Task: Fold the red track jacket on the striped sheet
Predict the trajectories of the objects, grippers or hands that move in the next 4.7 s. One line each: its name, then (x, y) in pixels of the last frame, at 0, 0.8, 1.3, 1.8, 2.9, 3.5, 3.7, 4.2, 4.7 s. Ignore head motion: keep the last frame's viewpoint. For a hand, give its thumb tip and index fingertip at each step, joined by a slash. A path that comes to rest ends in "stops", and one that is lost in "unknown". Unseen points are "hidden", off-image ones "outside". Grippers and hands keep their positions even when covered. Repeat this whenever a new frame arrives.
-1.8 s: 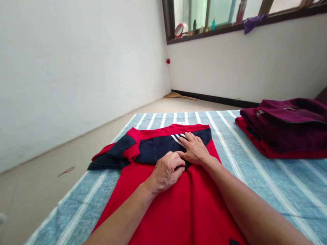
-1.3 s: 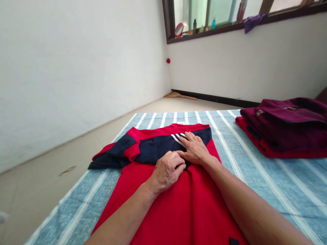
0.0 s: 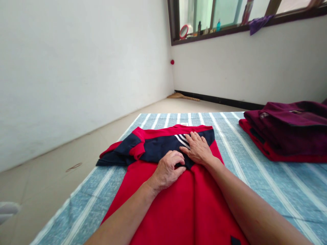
left hand: (184, 169)/(185, 168) (183, 166)/(184, 171) (185, 169)/(188, 168) (186, 165)/(186, 171) (185, 166)/(186, 172) (185, 167)/(188, 171) (184, 167)/(188, 172) (190, 165)/(187, 169) (189, 166)/(189, 167)

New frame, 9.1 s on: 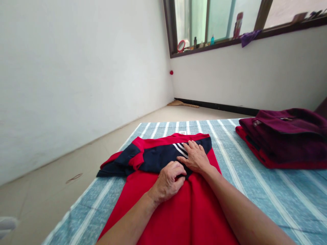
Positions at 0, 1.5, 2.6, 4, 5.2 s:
left hand: (182, 177)/(187, 178) (181, 178)/(187, 178) (182, 178)/(187, 178) (182, 177)/(187, 178) (171, 171)/(173, 172)
right hand: (178, 157)/(183, 144) (190, 146)/(185, 143) stops

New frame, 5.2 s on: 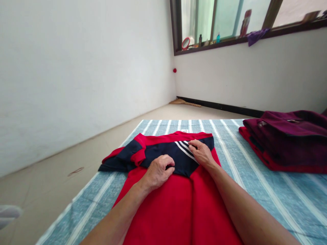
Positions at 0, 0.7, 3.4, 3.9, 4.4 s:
red and navy track jacket: (170, 189) (168, 189) (169, 192) (170, 202) (173, 227)
left hand: (173, 168)/(175, 169) (144, 152)/(141, 145) unknown
right hand: (190, 146)/(186, 144) (190, 148)/(186, 147) (198, 143)/(204, 133) (201, 144)/(206, 133) (203, 145)/(208, 135)

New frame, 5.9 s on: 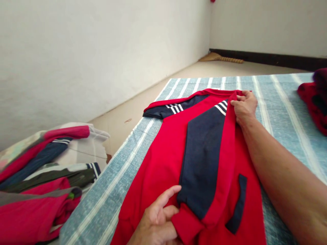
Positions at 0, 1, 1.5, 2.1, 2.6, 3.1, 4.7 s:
red and navy track jacket: (193, 162) (194, 161) (194, 161) (193, 165) (188, 176) (186, 190) (181, 177)
right hand: (230, 104)/(238, 92) (230, 103)/(236, 92) (230, 104)/(236, 92) (232, 102)/(233, 95) (205, 127)/(198, 118) (212, 240)/(191, 222) (209, 232)/(203, 233)

